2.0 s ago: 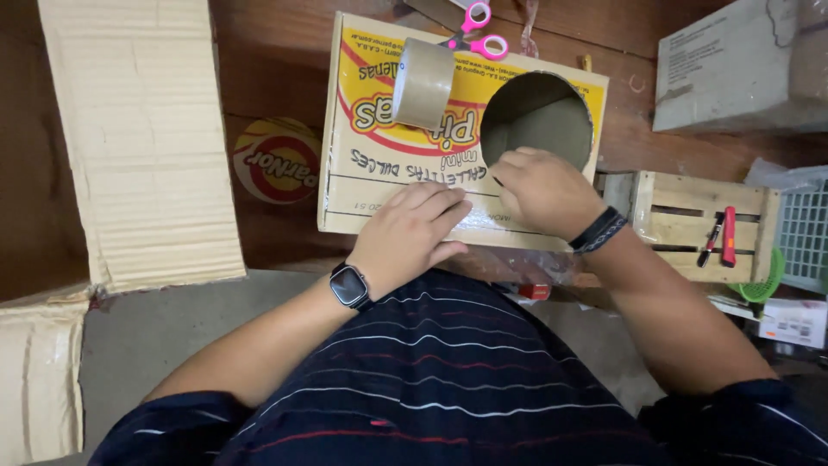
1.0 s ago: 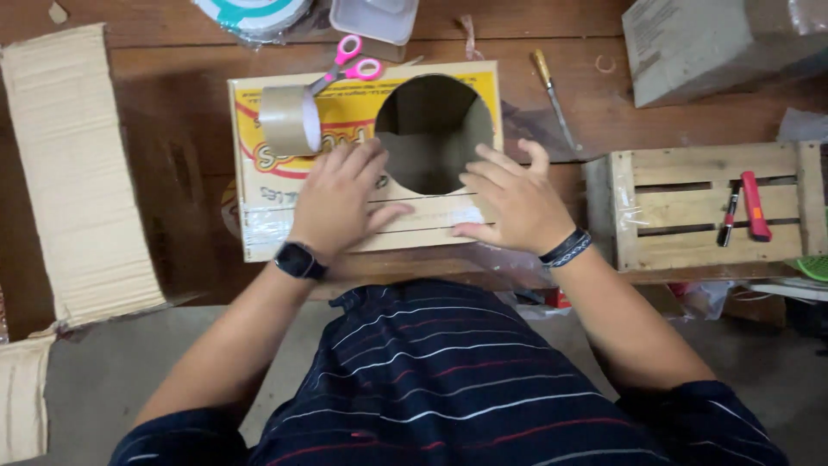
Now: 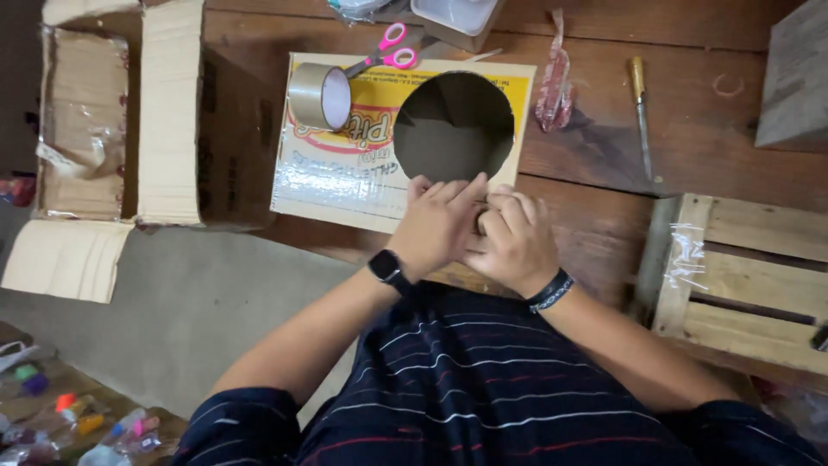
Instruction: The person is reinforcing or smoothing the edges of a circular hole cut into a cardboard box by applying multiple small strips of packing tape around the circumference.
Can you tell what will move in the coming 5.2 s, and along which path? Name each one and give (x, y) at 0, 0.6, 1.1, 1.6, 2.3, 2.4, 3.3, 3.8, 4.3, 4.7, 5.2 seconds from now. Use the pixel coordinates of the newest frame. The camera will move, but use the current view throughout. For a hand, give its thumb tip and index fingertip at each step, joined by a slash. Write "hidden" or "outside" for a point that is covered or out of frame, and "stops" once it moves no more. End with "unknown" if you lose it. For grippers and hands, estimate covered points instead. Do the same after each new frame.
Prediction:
roll of brown packing tape: (320, 97) (320, 97) (320, 97) (320, 97) (320, 97) (320, 97) (320, 97) (315, 103) (315, 103) (307, 108) (305, 115)
left hand: (477, 232)/(484, 185) (419, 152)/(400, 156) (348, 229)/(363, 203) (316, 236)/(327, 191) (321, 224)/(332, 189) (320, 224)/(331, 190) (263, 128)/(252, 117) (304, 110)/(307, 66) (306, 97)/(314, 73) (296, 89)/(312, 74) (299, 99)/(305, 80)
right hand: (455, 241)/(483, 226) (443, 245)/(487, 233) (445, 213)/(455, 195) (397, 128)/(392, 127) (412, 148)/(404, 144) (416, 165)/(408, 161) (388, 89)/(369, 77) (379, 77)/(372, 50) (386, 59)/(389, 39) stops

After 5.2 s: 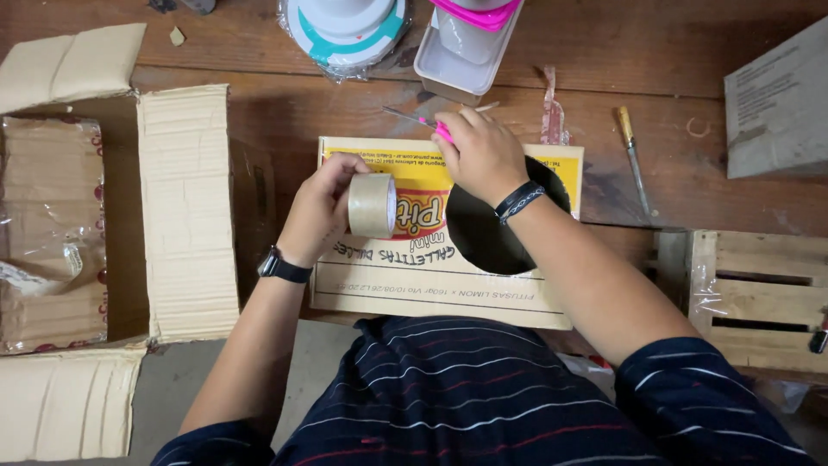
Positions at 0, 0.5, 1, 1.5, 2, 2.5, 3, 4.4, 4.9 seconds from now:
roll of brown packing tape: (371, 205) (375, 209) (402, 235) (401, 245) (401, 286) (424, 322) (438, 313) (417, 323) (405, 314)
pink-handled scissors: (431, 126) (432, 124) (430, 125) (438, 144) (434, 162) (434, 162) (434, 162) (435, 164) (463, 177)
left hand: (357, 186)/(369, 168) (364, 183)/(360, 182) (388, 216)/(398, 216) (392, 238)/(383, 238) (393, 276)/(383, 275) (409, 324)/(414, 309) (418, 295)/(420, 293) (390, 275)/(400, 273) (364, 265)/(399, 265)
right hand: (438, 136)/(438, 120) (438, 139)/(437, 120) (438, 138)/(437, 122) (437, 176)/(445, 130) (426, 226)/(419, 206) (427, 263)/(432, 266) (425, 267)/(427, 266) (455, 170)/(446, 159) (489, 195)/(469, 170)

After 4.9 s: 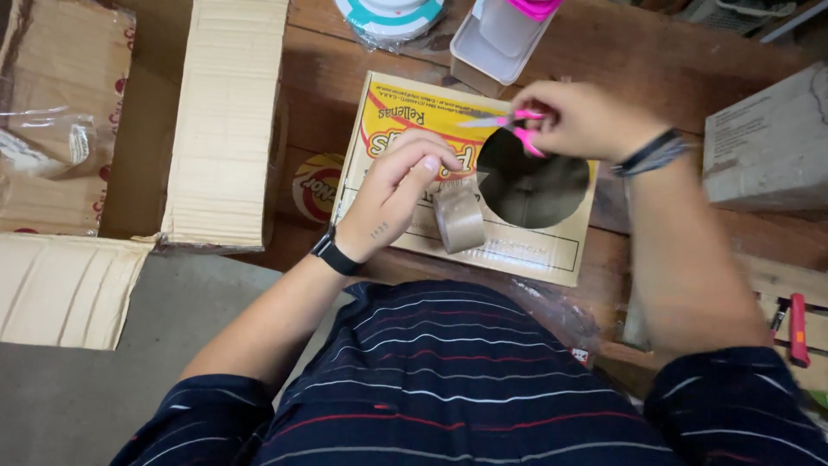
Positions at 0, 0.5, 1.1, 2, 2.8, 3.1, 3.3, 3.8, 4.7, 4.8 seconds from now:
roll of brown packing tape: (458, 217) (462, 220) (461, 219) (448, 197) (441, 145) (451, 121) (446, 124) stops
pink-handled scissors: (510, 123) (514, 179) (502, 173) (494, 165) (497, 99) (500, 96) (497, 99) (495, 107) stops
small translucent strip of tape: hidden hidden hidden (445, 152) (408, 98) (423, 81) (423, 81) (422, 87) (462, 132) (483, 147)
left hand: (434, 158)/(460, 171) (434, 154)/(462, 167) (430, 151)/(460, 163) (441, 169)/(437, 163) (449, 157)/(394, 90) (445, 132)/(414, 80) (441, 129)/(415, 80) (437, 136)/(416, 89) (408, 138)/(445, 125) (424, 148)/(469, 144)
right hand: (529, 144)/(513, 120) (546, 211)/(499, 165) (530, 195)/(487, 150) (528, 177)/(483, 161) (518, 121)/(506, 93) (515, 110)/(504, 87) (514, 121)/(512, 90) (521, 117)/(514, 128) (495, 136)/(492, 94) (495, 159)/(490, 114)

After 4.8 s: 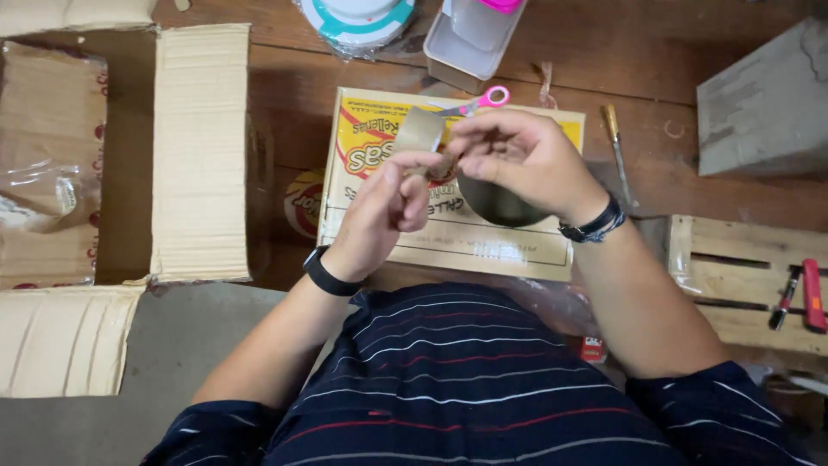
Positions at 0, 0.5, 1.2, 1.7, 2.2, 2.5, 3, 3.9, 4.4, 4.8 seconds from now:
small translucent strip of tape: (449, 158) (643, 172) (648, 176) (633, 150) (570, 141) (566, 143) (565, 144) (569, 143) (559, 140) (562, 140)
left hand: (389, 167)/(436, 155) (518, 202)/(530, 173) (565, 152)/(561, 155) (569, 157)/(564, 157) (548, 158)/(570, 155) (545, 142)/(565, 144) (541, 149)/(567, 147) (559, 150)/(570, 144) (558, 149)/(565, 144) (552, 126)/(550, 134)
right hand: (461, 169)/(452, 124) (635, 141)/(644, 126) (658, 191)/(655, 174) (640, 143)/(635, 129) (578, 125)/(567, 133) (567, 128)/(563, 136) (566, 128)/(561, 134) (564, 143)/(541, 83) (545, 121)/(551, 107) (566, 122)/(566, 101)

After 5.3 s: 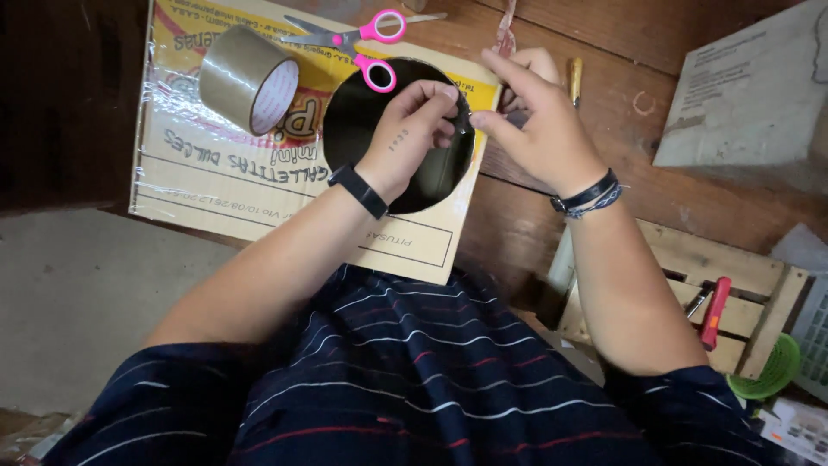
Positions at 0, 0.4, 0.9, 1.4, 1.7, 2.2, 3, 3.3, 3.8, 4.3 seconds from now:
small translucent strip of tape: (464, 115) (464, 112) (452, 106) (470, 101) (476, 99) hidden hidden hidden hidden hidden
left hand: (453, 92)/(456, 98) (463, 104)/(456, 87) (443, 111)/(425, 102) (447, 73)/(447, 86) (457, 63)/(476, 58) (472, 81)/(464, 85) (483, 68)/(489, 71) (492, 61)/(488, 64) (440, 95)/(468, 88) (474, 95)/(472, 94)
right hand: (477, 118)/(481, 56) (481, 91)/(477, 57) (463, 105)/(470, 60) (471, 97)/(478, 114) (469, 99)/(475, 108) (475, 115)/(481, 103) (483, 118)/(494, 95) (489, 117)/(491, 101) (477, 165)/(494, 130) (476, 177)/(491, 142)

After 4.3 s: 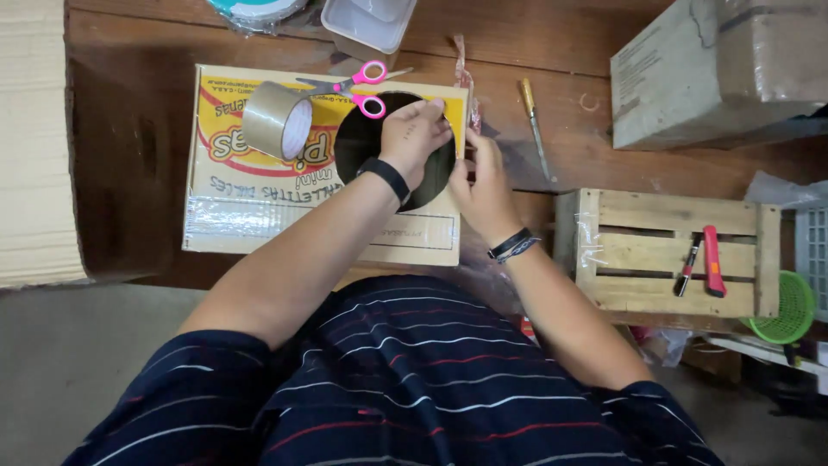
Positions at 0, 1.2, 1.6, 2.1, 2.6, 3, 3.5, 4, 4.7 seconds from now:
left hand: (443, 101)/(442, 106) (443, 108)/(444, 115) (451, 99)/(453, 122) (457, 141)/(461, 148) (463, 150)/(447, 133) (444, 185)/(449, 173) (400, 222)/(410, 217) (346, 196)/(338, 207) (337, 184)/(335, 156)

